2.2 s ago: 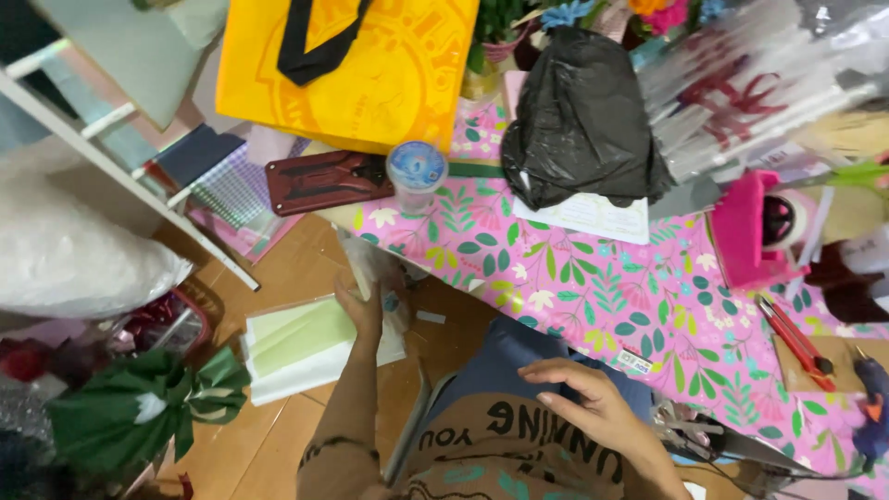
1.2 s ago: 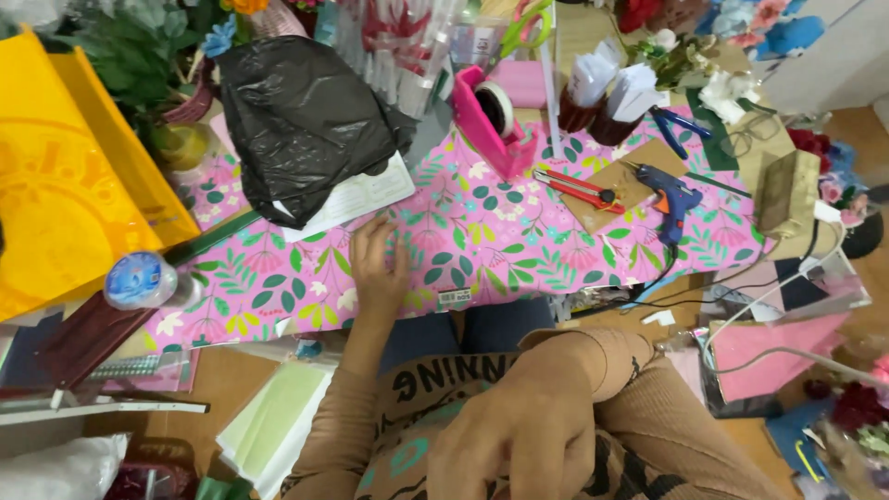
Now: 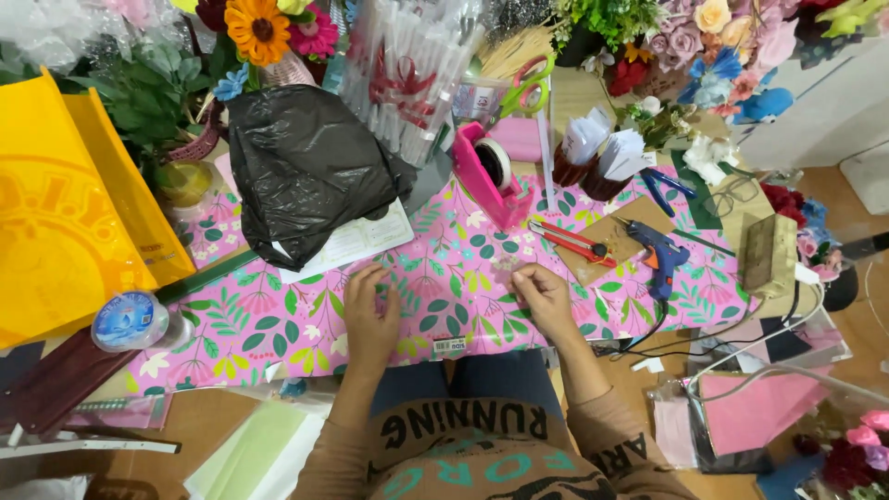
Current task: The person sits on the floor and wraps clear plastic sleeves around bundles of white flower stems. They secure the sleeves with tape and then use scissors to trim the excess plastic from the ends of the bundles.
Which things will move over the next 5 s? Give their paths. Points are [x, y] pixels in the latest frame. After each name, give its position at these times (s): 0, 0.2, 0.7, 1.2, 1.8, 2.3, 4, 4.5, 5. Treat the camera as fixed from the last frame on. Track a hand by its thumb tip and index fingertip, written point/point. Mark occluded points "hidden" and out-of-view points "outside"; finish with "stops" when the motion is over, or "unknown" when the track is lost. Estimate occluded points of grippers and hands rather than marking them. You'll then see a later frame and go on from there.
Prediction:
clear bag of white sticks with red ribbons: [406, 78] [406, 78] [406, 78] [406, 78] [406, 78] [406, 78] [411, 69] [399, 69] [385, 69]
left hand: [392, 285]/[390, 271] [407, 280]/[392, 262] [437, 284]/[416, 250] [435, 293]/[416, 258] [435, 287]/[408, 257] [437, 286]/[411, 256] [361, 168]/[354, 148] [374, 162]/[399, 174] [309, 174]/[380, 134]
right hand: [515, 274]/[510, 283] [509, 273]/[504, 283] [484, 272]/[491, 281] [483, 270]/[491, 283] [478, 268]/[484, 279] [477, 271]/[483, 278] outside unknown

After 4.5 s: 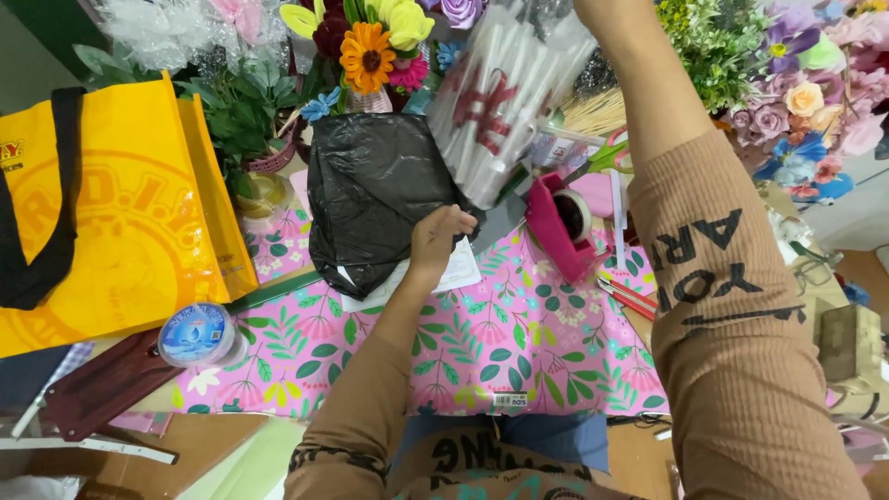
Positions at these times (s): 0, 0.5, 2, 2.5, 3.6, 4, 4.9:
clear bag of white sticks with red ribbons: [493, 117] [487, 118] [458, 157] [462, 170] stops
white plastic-sleeved stick with red ribbon: hidden hidden hidden [539, 293] [484, 299] stops
left hand: [455, 204]/[475, 218] [398, 210]/[465, 177] [429, 183]/[408, 174] [460, 264]/[443, 246] [516, 323]/[509, 295] [505, 316]/[497, 290] [501, 314]/[494, 286]

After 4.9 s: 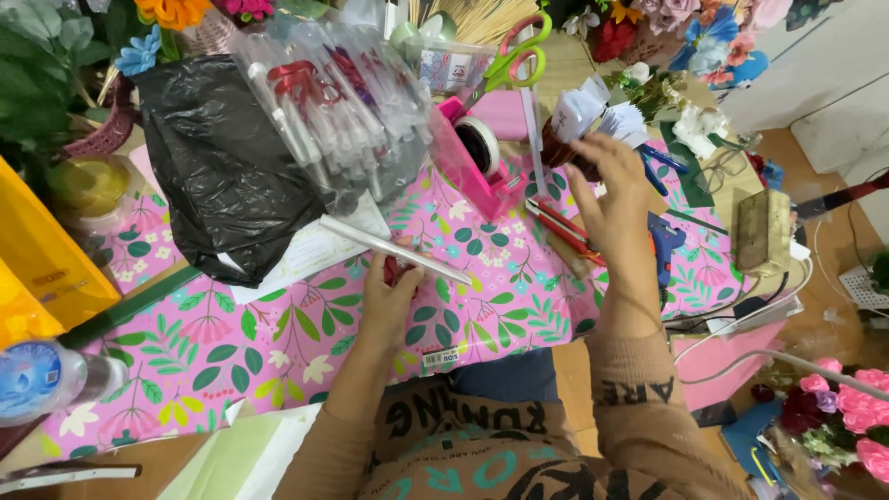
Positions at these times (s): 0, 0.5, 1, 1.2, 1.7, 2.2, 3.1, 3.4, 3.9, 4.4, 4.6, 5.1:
white plastic-sleeved stick with red ribbon: [396, 251] [382, 247] [378, 242] [375, 243] [373, 238] [375, 237] [379, 235] [379, 236] [383, 237] stops
green-handled scissors: [503, 67] [491, 68] [524, 66] [580, 118] [531, 326] [531, 335] [509, 327] stops
left hand: [420, 270]/[408, 240] [417, 267]/[402, 236] [403, 258]/[394, 231] [401, 259]/[391, 234] [404, 258]/[389, 232] [407, 257]/[391, 228] [415, 259]/[406, 237] [415, 261]/[406, 238] [421, 261]/[411, 237] [423, 262]/[414, 239] stops
right hand: [566, 167]/[571, 144] [531, 58]/[512, 37] [598, 46]/[591, 39] [605, 159]/[618, 172] [563, 359]/[551, 361] [574, 358]/[570, 368] [546, 352]/[546, 362] [547, 350]/[555, 360] [542, 351]/[553, 361] stops

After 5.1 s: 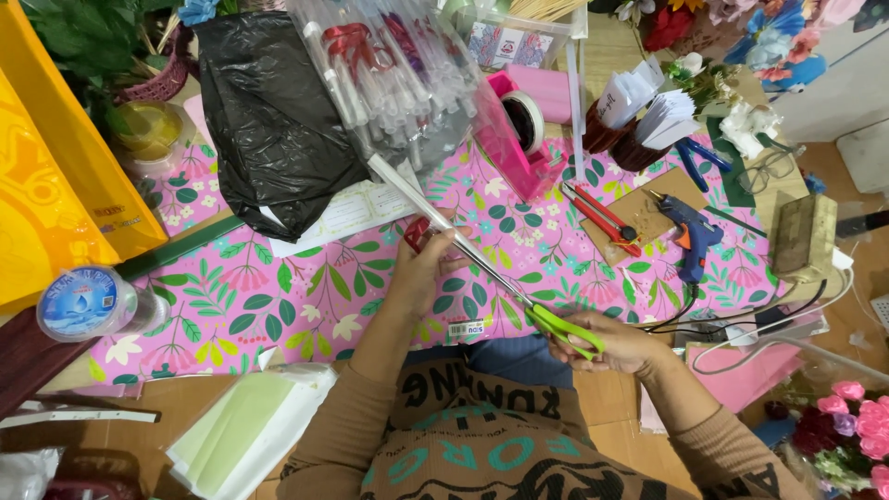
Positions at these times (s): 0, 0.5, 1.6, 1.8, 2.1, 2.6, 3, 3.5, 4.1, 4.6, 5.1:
white plastic-sleeved stick with red ribbon: [422, 207] [444, 213] [442, 218] [442, 219] [443, 219] [455, 220] [459, 233] [471, 256] [421, 245] [440, 247] [450, 276]
green-handled scissors: [535, 310] [528, 301] [481, 265] [481, 264] [481, 263] [488, 260] [487, 271] [501, 268] [537, 237] stops
left hand: [453, 231]/[451, 214] [465, 242]/[461, 230] [473, 250]/[468, 235] [473, 250]/[467, 238] [473, 249]/[466, 239] [477, 249]/[468, 244] [475, 270]/[467, 265] [476, 288]/[469, 286] [421, 273]/[413, 262] [425, 276]/[419, 264] [435, 292]/[436, 276]
right hand: [562, 331]/[567, 346] [560, 323]/[557, 342] [502, 292]/[499, 317] [502, 287]/[497, 314] [504, 285]/[496, 312] [513, 283]/[502, 313] [509, 298]/[496, 326] [529, 300]/[509, 328] [549, 271]/[563, 257] [549, 258]/[563, 245] [462, 292]/[456, 287]

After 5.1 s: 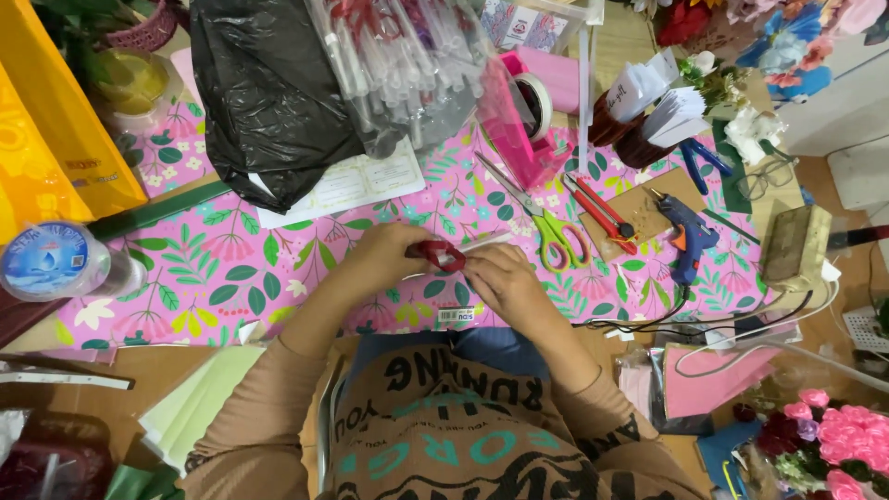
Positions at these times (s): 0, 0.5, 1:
white plastic-sleeved stick with red ribbon: [451, 256] [431, 259] [428, 269]
left hand: [436, 271]/[437, 254] [431, 222]/[429, 224] [431, 239]/[427, 180]
right hand: [463, 273]/[457, 267] [460, 275]/[449, 269] [462, 287]/[444, 280]

